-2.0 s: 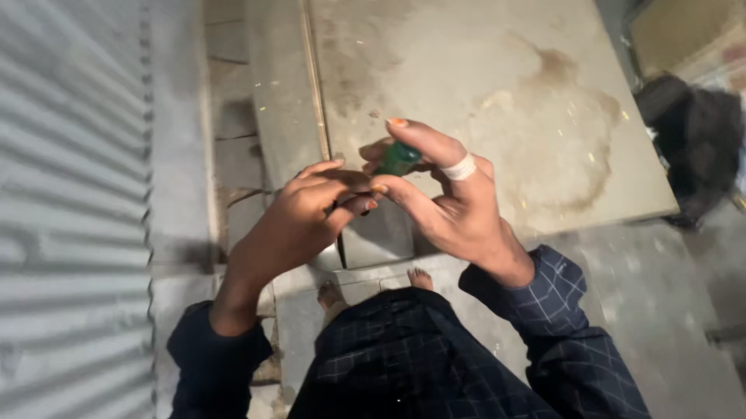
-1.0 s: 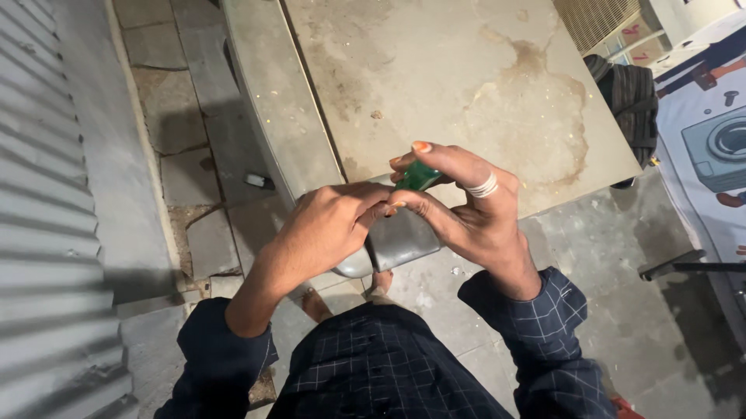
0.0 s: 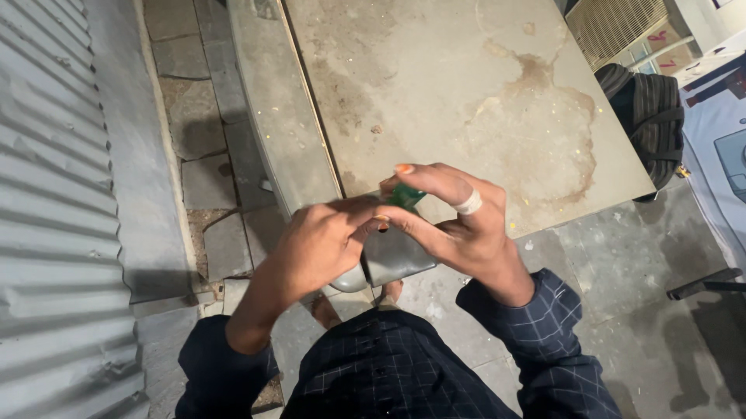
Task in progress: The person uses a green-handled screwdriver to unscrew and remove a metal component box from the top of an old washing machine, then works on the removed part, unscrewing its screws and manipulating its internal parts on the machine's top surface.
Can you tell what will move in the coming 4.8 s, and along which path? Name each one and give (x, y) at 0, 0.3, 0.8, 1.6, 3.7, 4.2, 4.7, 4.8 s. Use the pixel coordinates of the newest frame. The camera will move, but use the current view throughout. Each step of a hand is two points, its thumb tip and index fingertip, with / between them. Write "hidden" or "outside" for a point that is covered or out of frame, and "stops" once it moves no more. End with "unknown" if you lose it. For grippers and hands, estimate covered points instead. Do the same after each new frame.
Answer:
left hand: (370, 230)/(387, 207) (366, 228)/(383, 207) (374, 231)/(383, 208) (368, 224)/(372, 216) unknown
right hand: (380, 221)/(400, 170) (385, 216)/(383, 174) (402, 229)/(380, 190) (364, 161)/(378, 218) unknown

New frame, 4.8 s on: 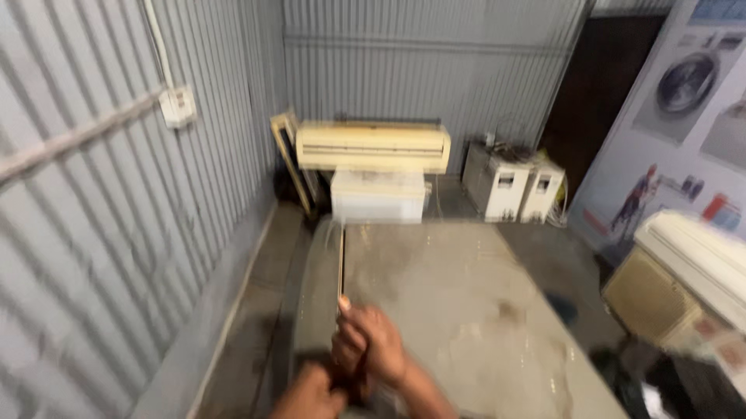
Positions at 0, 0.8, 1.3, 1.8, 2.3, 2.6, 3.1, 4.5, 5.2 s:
green-handled screwdriver: hidden hidden hidden hidden (413, 381) (407, 374) (398, 362) hidden hidden
left hand: (361, 376)/(362, 380) (374, 410)/(374, 397) (368, 408)/(375, 404) (380, 418)/(389, 416) outside outside (385, 416)/(395, 414) outside/(388, 410) outside
right hand: (345, 299)/(368, 336) (366, 324)/(412, 356) (381, 329)/(389, 381) (405, 339)/(392, 389) (436, 357)/(407, 392) (416, 353)/(418, 416) (424, 330)/(399, 366) (391, 352)/(415, 392) (391, 367)/(376, 378)

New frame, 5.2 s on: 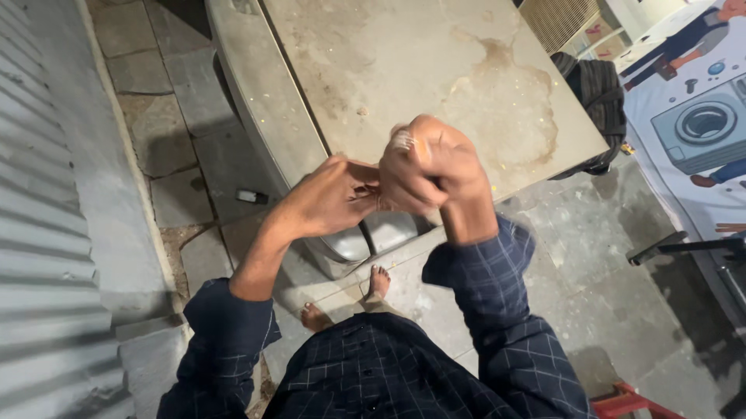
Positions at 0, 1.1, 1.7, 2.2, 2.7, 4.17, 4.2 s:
green-handled screwdriver: hidden (402, 162) (396, 168) (390, 174) (398, 134) (410, 124) (408, 123)
left hand: (390, 200)/(394, 192) (395, 180)/(403, 176) (396, 191)/(397, 187) (385, 191)/(399, 180) (382, 181)/(392, 179) (380, 178)/(406, 172) (380, 177)/(405, 173)
right hand: (422, 146)/(401, 163) (460, 59)/(442, 121) (434, 105)/(447, 139) (391, 104)/(404, 119) (402, 75)/(392, 96) (420, 123)/(436, 86) (419, 122)/(433, 84)

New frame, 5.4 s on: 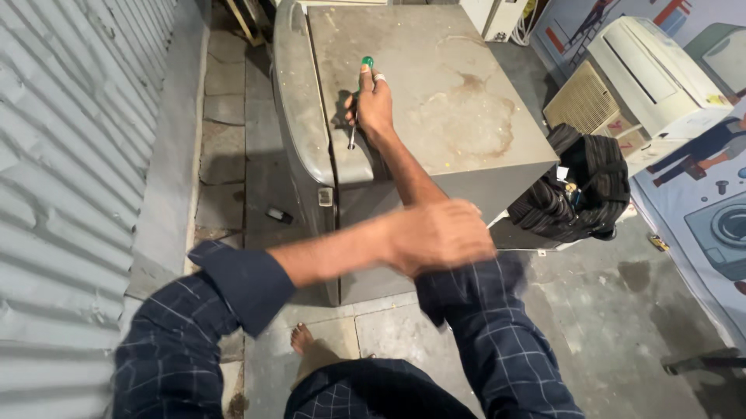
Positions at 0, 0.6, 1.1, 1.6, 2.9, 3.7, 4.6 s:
green-handled screwdriver: (366, 72) (401, 81) (384, 77) (380, 93) (378, 86) (372, 109) (362, 108)
metal screwdriver shaft: (353, 132) (383, 126) (348, 113) (310, 99) (357, 127) hidden hidden
left hand: (456, 265)/(492, 257) (499, 342)/(531, 291) (395, 78)/(392, 64) (369, 79)/(379, 65) (359, 135)/(370, 109) (353, 155)/(369, 152) (348, 155)/(365, 149)
right hand: (360, 44)/(351, 57) (408, 61)/(393, 68) (373, 122)/(385, 66) (288, 331)/(253, 335) (369, 93)/(383, 56) (365, 128)/(381, 87) (356, 125)/(365, 88)

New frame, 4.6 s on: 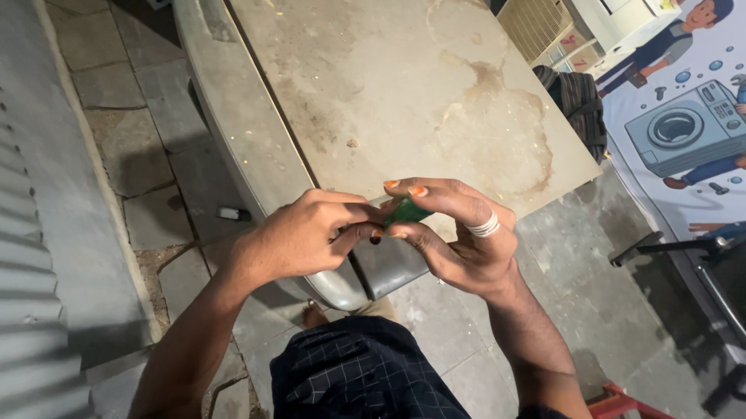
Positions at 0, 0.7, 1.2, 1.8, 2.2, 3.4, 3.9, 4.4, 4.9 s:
green-handled screwdriver: (406, 213) (389, 222) (412, 222) (402, 209) (400, 203) (411, 189) (434, 165) (447, 193) (501, 163)
metal screwdriver shaft: hidden hidden hidden hidden hidden hidden (384, 196) (394, 193) (344, 127)
left hand: (366, 237)/(388, 223) (379, 244)/(394, 227) (396, 244)/(383, 223) (395, 245)/(385, 216) (391, 239)/(388, 221) (385, 227)/(396, 218) (387, 208)/(387, 199) (399, 205)/(368, 198) (361, 147)/(355, 166)
right hand: (395, 231)/(413, 190) (400, 240)/(381, 209) (382, 245)/(418, 195) (386, 228)/(399, 189) (394, 241)/(395, 167) (416, 204)/(441, 149) (426, 177)/(439, 139) (445, 187)/(448, 164) (501, 157)/(509, 147)

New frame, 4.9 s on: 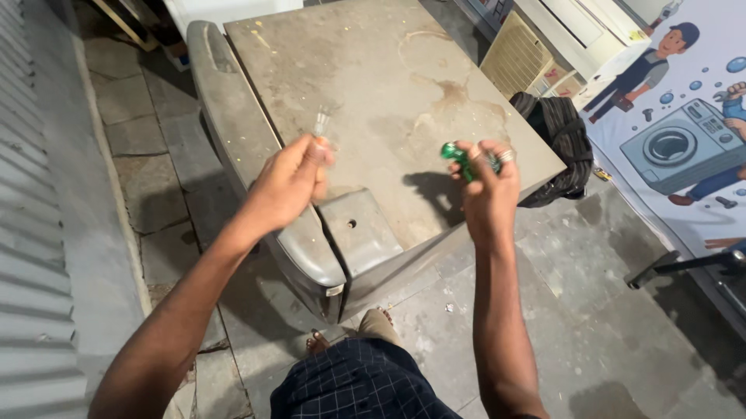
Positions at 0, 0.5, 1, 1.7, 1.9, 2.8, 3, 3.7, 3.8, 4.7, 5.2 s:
green-handled screwdriver: (466, 161) (393, 199) (406, 206) (448, 236) (491, 271) (465, 256) (462, 255) (456, 256) (460, 259) (487, 275) (495, 286)
metal screwdriver shaft: (321, 130) (323, 137) (346, 155) (391, 216) (434, 248) (417, 245) (413, 242) (421, 235) (426, 238) (456, 248) (463, 251)
gray hinge cover: (360, 232) (360, 232) (360, 232) (360, 232) (360, 232) (372, 232) (373, 232) (377, 231) (378, 232) (367, 208) (368, 197)
left hand: (335, 145)/(333, 165) (323, 135)/(330, 129) (361, 168)/(369, 164) (380, 273)/(369, 181) (370, 283)/(355, 183) (363, 276)/(357, 200) (363, 274)/(356, 198) (373, 265)/(362, 194) (375, 264)/(363, 193) (363, 227)/(351, 184) (358, 218)/(346, 181)
right hand: (465, 155)/(472, 146) (390, 205)/(394, 189) (390, 206)/(403, 197) (428, 241)/(432, 217) (470, 272)/(471, 249) (445, 260)/(446, 248) (444, 259)/(441, 245) (450, 257)/(448, 246) (454, 260)/(451, 249) (485, 271)/(479, 262) (490, 274)/(486, 266)

